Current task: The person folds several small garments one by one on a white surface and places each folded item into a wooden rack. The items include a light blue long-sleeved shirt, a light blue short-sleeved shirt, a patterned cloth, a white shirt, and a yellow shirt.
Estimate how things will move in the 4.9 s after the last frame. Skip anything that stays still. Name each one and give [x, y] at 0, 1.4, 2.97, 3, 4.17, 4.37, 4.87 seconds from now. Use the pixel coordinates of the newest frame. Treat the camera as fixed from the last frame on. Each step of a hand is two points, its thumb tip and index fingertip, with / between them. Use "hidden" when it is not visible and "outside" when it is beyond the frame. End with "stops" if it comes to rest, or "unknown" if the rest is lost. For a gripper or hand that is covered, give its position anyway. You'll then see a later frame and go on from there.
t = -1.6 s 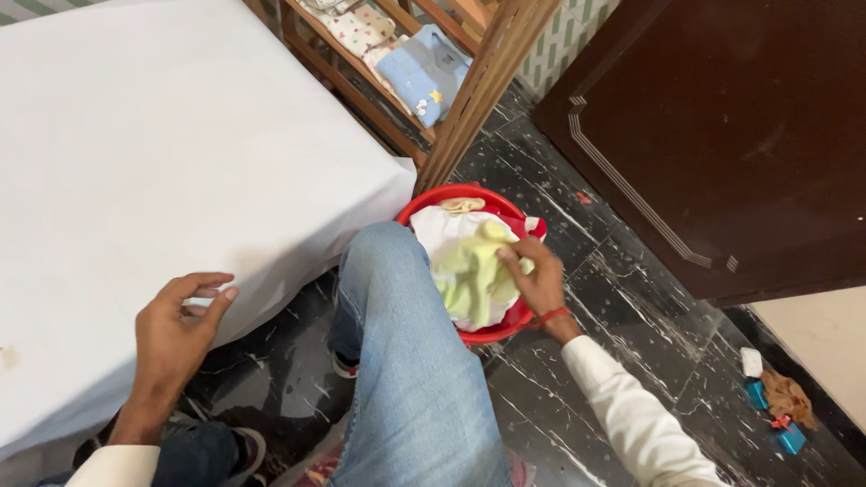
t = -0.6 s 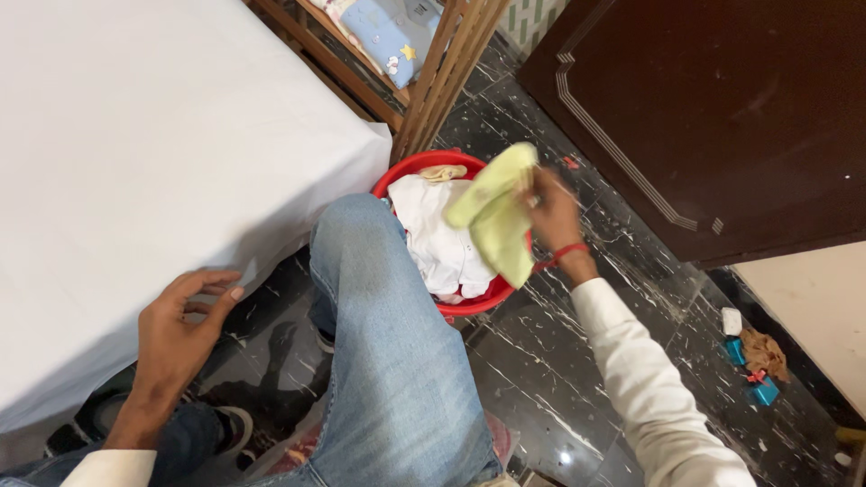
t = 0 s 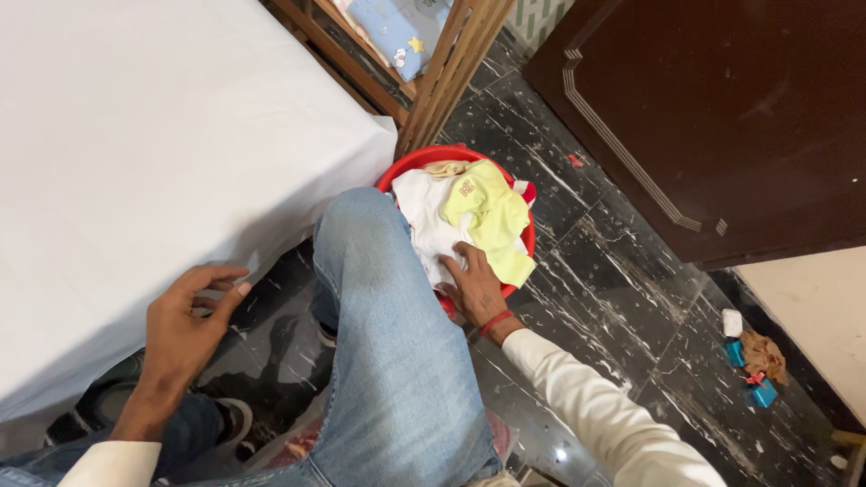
white collared baby shirt: [430, 223] [452, 141] [37, 277] [38, 280] [50, 106] [46, 197] [12, 206]
left hand: [246, 287]/[244, 267] [249, 284]/[243, 264] outside/[58, 153] outside/[57, 153] [26, 121]/[11, 126] [29, 223]/outside [24, 303]/outside
right hand: [441, 288]/[440, 259] [549, 92]/[543, 83] [210, 101]/[195, 109] [202, 99]/[187, 107] outside outside outside

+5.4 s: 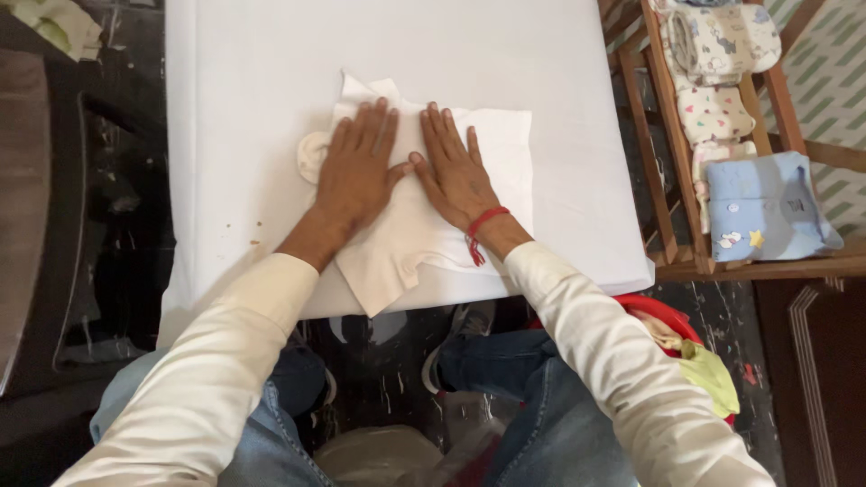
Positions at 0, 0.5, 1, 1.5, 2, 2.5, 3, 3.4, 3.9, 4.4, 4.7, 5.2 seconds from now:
white collared baby shirt: [422, 189] [422, 189] [422, 189] [422, 189] [422, 189] [422, 189] [422, 189] [422, 189] [431, 195] [431, 179] [432, 172] [430, 170]
left hand: [410, 165]/[392, 110] [401, 157]/[380, 106] [405, 165]/[394, 119] [406, 175]/[396, 127] [409, 211]/[406, 161] [405, 223]/[404, 169] [406, 250]/[408, 196] [404, 281]/[394, 237] [372, 315]/[373, 288] [378, 189]/[372, 172] [378, 183]/[368, 153] [429, 257]/[423, 195]
right hand: [414, 158]/[426, 112] [468, 135]/[494, 97] [431, 159]/[456, 113] [484, 163]/[514, 128] [420, 213]/[434, 167] [496, 220]/[530, 184] [458, 248]/[486, 204] [509, 260]/[547, 223] [533, 284]/[534, 273] [537, 219]/[540, 211] [529, 209]/[539, 190] [435, 256]/[451, 198]

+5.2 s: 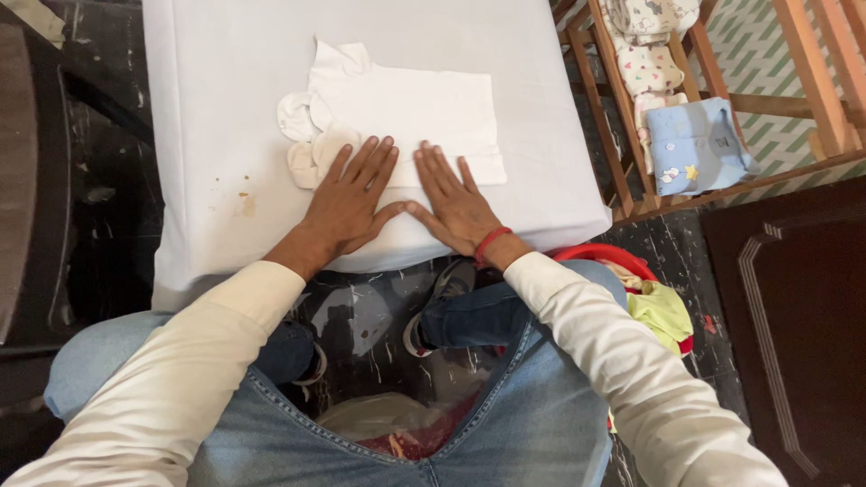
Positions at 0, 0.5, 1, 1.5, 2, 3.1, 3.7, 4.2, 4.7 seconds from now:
white collared baby shirt: [401, 124] [401, 124] [401, 124] [402, 123] [399, 138] [400, 142] [384, 133] [392, 127] [360, 130]
left hand: [403, 205]/[393, 149] [404, 201]/[391, 145] [342, 70]/[341, 28] [320, 76]/[332, 61] [311, 119]/[338, 102] [380, 150]/[362, 96] [465, 113]/[497, 97] [464, 93]/[481, 95] [307, 97]/[336, 95]
right hand: [408, 204]/[420, 152] [455, 169]/[492, 133] [471, 94]/[473, 60] [474, 93]/[470, 85] [488, 127]/[473, 119] [462, 108]/[493, 81] [475, 171]/[509, 161] [473, 147]/[490, 143] [343, 169]/[348, 153]

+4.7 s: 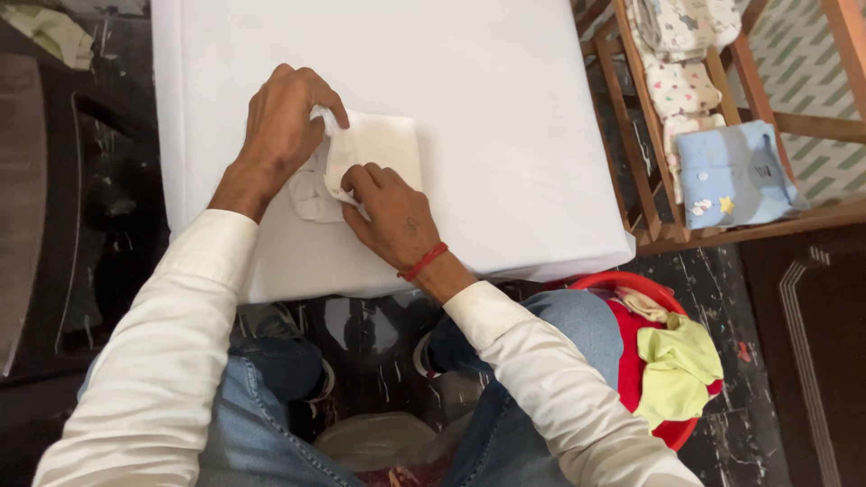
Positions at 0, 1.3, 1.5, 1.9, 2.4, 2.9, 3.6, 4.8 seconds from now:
white collared baby shirt: [365, 162] [388, 171] [388, 171] [388, 171] [388, 171] [388, 171] [391, 170] [397, 190]
left hand: [312, 125]/[342, 122] [354, 148]/[331, 103] [384, 173]/[374, 119] [383, 179]/[367, 128] [383, 176]/[368, 125] [379, 177]/[366, 127] [344, 125]/[341, 115] [368, 149]/[339, 106]
right hand: [346, 205]/[351, 189] [427, 150]/[453, 126] [371, 170]/[389, 120] [382, 167]/[415, 124] [393, 165]/[439, 120] [395, 188]/[443, 144] [375, 224]/[370, 209] [439, 157]/[459, 131]

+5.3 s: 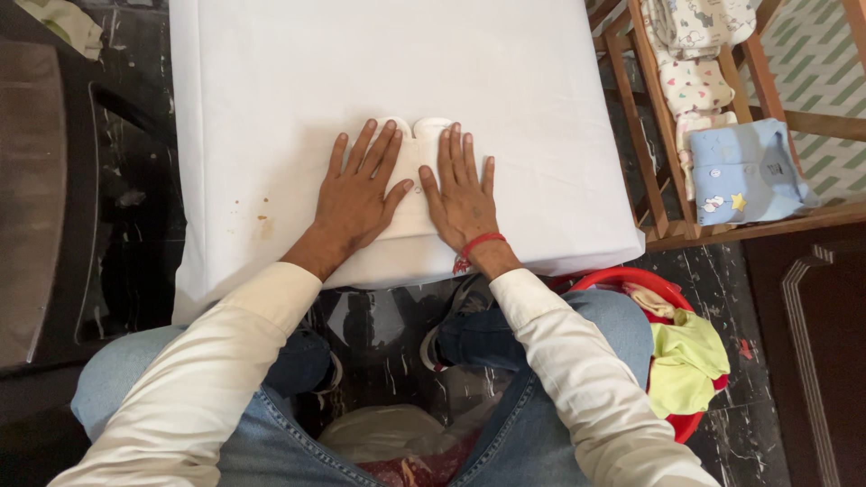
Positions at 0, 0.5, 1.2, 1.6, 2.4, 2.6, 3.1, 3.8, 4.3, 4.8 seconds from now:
white collared baby shirt: [411, 176] [411, 176] [416, 161] [421, 148] [595, 97] [709, 113] [765, 147] [742, 159] [760, 160] [744, 173]
left hand: [409, 183]/[397, 132] [424, 208]/[414, 151] [436, 206]/[435, 198] [437, 172]/[435, 161] [497, 205]/[506, 180] [496, 205]/[504, 184] [495, 207]/[502, 191] [489, 210]/[498, 196] [489, 211]/[496, 197] [473, 206]/[478, 193]
right hand: [424, 172]/[447, 131] [428, 174]/[457, 136] [498, 148]/[482, 181] [456, 167]/[416, 182] [632, 118]/[622, 88] [766, 140]/[745, 97] [829, 178]/[801, 136] [830, 137]/[776, 160] [732, 143]/[774, 148] [684, 202]/[737, 176]

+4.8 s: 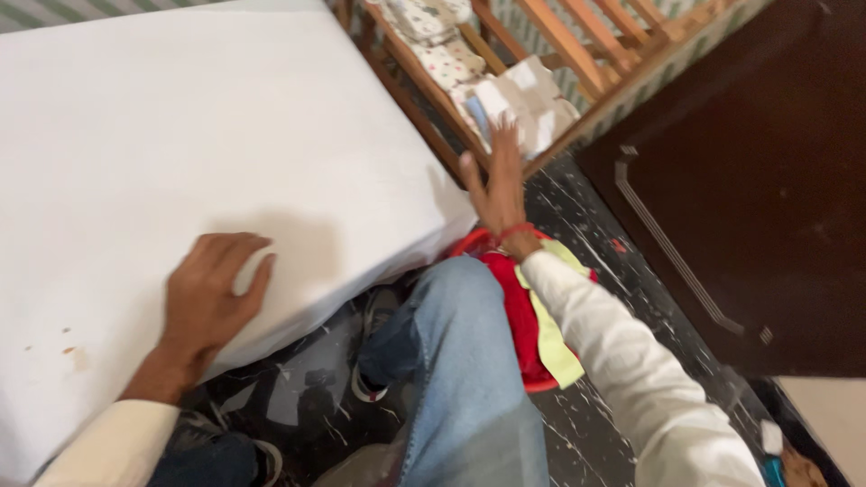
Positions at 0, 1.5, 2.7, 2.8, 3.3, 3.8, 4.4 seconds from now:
yellow baby shirt: [553, 322] [590, 293] [246, 247] [253, 248] [206, 250] [223, 255] [247, 246]
left hand: [271, 255]/[269, 241] [306, 297]/[296, 266] [74, 216]/[50, 210] [102, 232]/[89, 229] [157, 334]/[130, 330] [181, 280]/[134, 241] [189, 241]/[134, 198]
right hand: [467, 161]/[495, 123] [612, 220]/[607, 217] [418, 177]/[422, 159] [417, 154]/[422, 139] [125, 91]/[69, 53] [260, 191]/[255, 160] [294, 154]/[305, 149]

